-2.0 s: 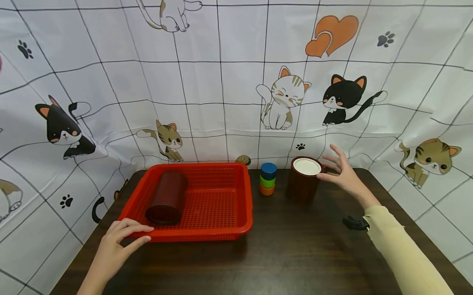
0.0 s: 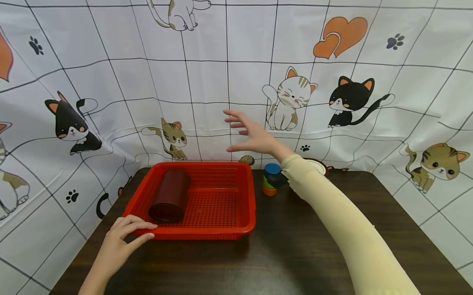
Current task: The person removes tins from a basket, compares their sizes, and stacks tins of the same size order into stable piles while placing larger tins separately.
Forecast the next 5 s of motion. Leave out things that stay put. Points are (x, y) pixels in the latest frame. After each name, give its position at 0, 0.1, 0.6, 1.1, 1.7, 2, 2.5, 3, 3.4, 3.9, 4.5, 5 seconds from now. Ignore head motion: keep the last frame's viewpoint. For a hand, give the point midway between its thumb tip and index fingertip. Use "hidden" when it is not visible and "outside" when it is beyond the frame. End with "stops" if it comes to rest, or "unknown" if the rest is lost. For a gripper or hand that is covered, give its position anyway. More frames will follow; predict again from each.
large maroon tin with maroon top: (171, 197) (171, 197) (171, 197) (171, 197) (171, 197) (171, 197) (175, 198) (176, 198) (177, 199) (179, 200) stops
right hand: (223, 130) (217, 132) (186, 148) (172, 176) (168, 196) (169, 195) (174, 199) (173, 200) (174, 204) (175, 206) (175, 205) (174, 201)

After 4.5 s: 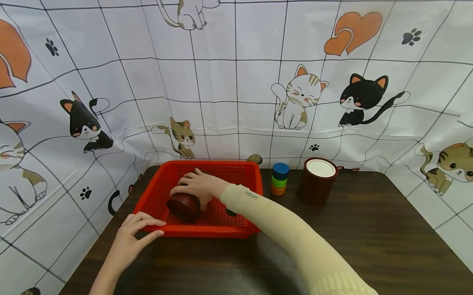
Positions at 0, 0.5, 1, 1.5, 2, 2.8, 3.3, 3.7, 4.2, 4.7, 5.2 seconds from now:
large maroon tin with maroon top: (188, 198) (190, 197) (189, 193) (191, 175) (196, 167) (222, 164) (270, 161) (310, 160) (354, 151) (377, 147) (380, 149)
right hand: (184, 203) (183, 199) (183, 192) (187, 170) (196, 160) (225, 155) (273, 154) (317, 152) (362, 143) (384, 140) (385, 142)

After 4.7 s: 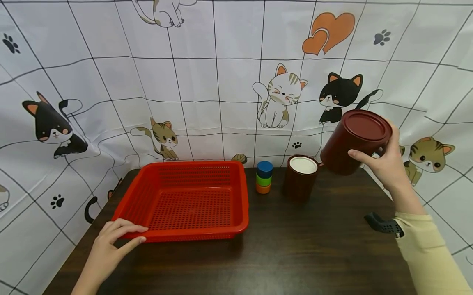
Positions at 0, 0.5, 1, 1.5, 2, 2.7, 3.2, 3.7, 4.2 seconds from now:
large maroon tin with maroon top: (354, 143) (357, 145) (354, 154) (347, 162) (339, 171) (335, 178) stops
right hand: (360, 136) (361, 138) (357, 147) (350, 156) (341, 164) (337, 170) stops

